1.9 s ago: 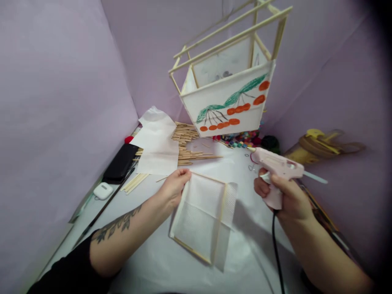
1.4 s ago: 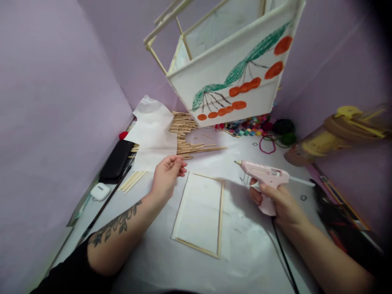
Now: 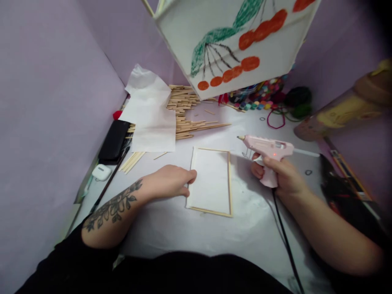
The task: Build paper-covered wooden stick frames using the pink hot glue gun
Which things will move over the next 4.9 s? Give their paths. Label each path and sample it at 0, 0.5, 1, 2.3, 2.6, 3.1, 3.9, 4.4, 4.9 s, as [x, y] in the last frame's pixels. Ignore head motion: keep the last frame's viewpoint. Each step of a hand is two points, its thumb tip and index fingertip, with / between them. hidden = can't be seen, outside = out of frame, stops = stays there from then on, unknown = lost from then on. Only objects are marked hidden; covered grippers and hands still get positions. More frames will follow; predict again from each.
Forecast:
pink hot glue gun: [269, 149] [275, 147] [271, 150] [223, 184] [223, 186] [223, 189] [223, 201] [221, 197] [223, 206]
paper-covered wooden stick frame: [210, 181] [218, 174] [218, 174] [214, 170] [213, 171] [212, 171] [212, 175] stops
left hand: [187, 192]/[190, 185] [200, 188]/[201, 198] [202, 184]/[207, 191] [197, 169]/[199, 168] stops
right hand: [261, 158]/[256, 158] [267, 157]/[262, 156] [263, 158]/[257, 157] [223, 193]/[225, 199] [223, 197]/[223, 199] [225, 199]/[229, 202] [226, 211]/[230, 214] [225, 210]/[229, 214] [226, 220]/[225, 221]

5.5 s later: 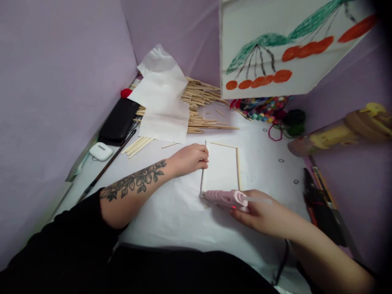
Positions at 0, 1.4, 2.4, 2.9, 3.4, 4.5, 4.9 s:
pink hot glue gun: [228, 198] [230, 199] [284, 183] [360, 212] [313, 156] [307, 155] [308, 155]
paper-covered wooden stick frame: [220, 173] [221, 172] [227, 173] [244, 183] [226, 169] [232, 167] [232, 167]
left hand: [207, 166]/[207, 166] [207, 166]/[207, 166] [214, 186]/[212, 188] [239, 156]/[234, 155] [205, 112]/[203, 125] [212, 122]/[211, 134] [213, 121]/[212, 134]
right hand: [234, 211]/[235, 215] [234, 213]/[229, 212] [276, 192]/[263, 189] [338, 230]/[299, 204] [277, 175]/[251, 163] [275, 167]/[267, 182] [275, 168]/[272, 185]

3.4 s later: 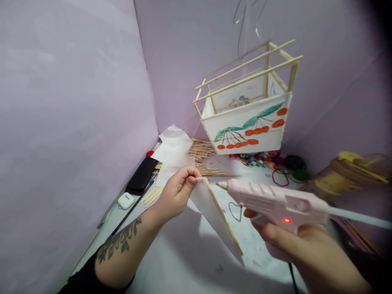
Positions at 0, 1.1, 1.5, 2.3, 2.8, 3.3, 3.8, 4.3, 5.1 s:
pink hot glue gun: [279, 205] [272, 204] [272, 204] [272, 205] [272, 205] [274, 208] [276, 204] [270, 204] [272, 204]
paper-covered wooden stick frame: [214, 214] [221, 213] [221, 213] [220, 213] [218, 213] [206, 221] [211, 225] [211, 227] [212, 228]
left hand: [196, 177]/[199, 182] [203, 180]/[206, 187] [204, 180]/[206, 187] [203, 179]/[206, 186] [203, 179]/[205, 186] [203, 183]/[207, 190] [204, 187]/[208, 195] [204, 187]/[209, 194] unknown
right hand: [255, 221]/[242, 211] [249, 213]/[255, 229] [249, 214]/[258, 232] [250, 214]/[256, 230] [249, 214]/[254, 227] [255, 225]/[256, 226] [262, 221]/[255, 223] stops

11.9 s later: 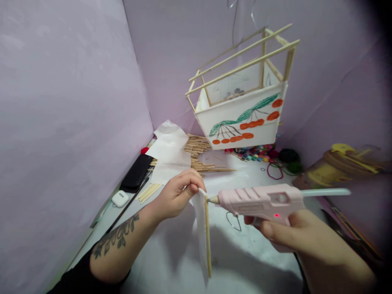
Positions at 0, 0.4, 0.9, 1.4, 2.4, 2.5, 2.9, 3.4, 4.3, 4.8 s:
pink hot glue gun: [266, 203] [266, 203] [265, 200] [302, 198] [289, 191] [288, 190] [284, 192] [278, 192] stops
paper-covered wooden stick frame: [202, 229] [202, 229] [207, 227] [209, 225] [221, 217] [221, 217] [221, 217] [221, 217] [221, 217] [224, 214]
left hand: [198, 187]/[204, 194] [198, 187]/[204, 194] [199, 187]/[205, 194] [201, 189]/[208, 194] [212, 215]/[215, 215] [218, 216]/[221, 216] [237, 231]/[242, 208] [233, 226]/[237, 213] [236, 225]/[248, 213] [238, 234]/[249, 241]
right hand: [256, 223]/[246, 218] [254, 223]/[245, 217] [254, 222]/[246, 218] [293, 219]/[272, 208] unknown

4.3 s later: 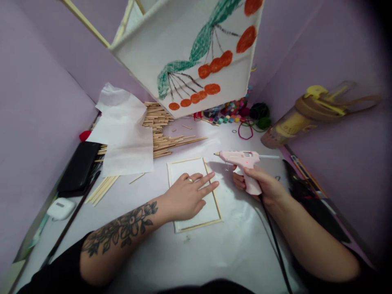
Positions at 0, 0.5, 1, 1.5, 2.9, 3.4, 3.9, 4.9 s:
pink hot glue gun: [243, 161] [244, 162] [243, 163] [235, 168] [221, 168] [230, 167] [225, 170] [219, 171]
left hand: [205, 202]/[217, 186] [208, 210]/[218, 212] [198, 204]/[198, 173] [199, 205]/[194, 172] [198, 198]/[196, 177] [197, 196]/[192, 170] [210, 209]/[209, 170] [205, 219]/[200, 191]
right hand: [242, 170]/[235, 171] [244, 169]/[236, 170] [236, 172]/[231, 172] [224, 176]/[225, 178] [213, 179]/[224, 187] [215, 177]/[217, 173] [216, 176]/[214, 175] [218, 177]/[215, 185]

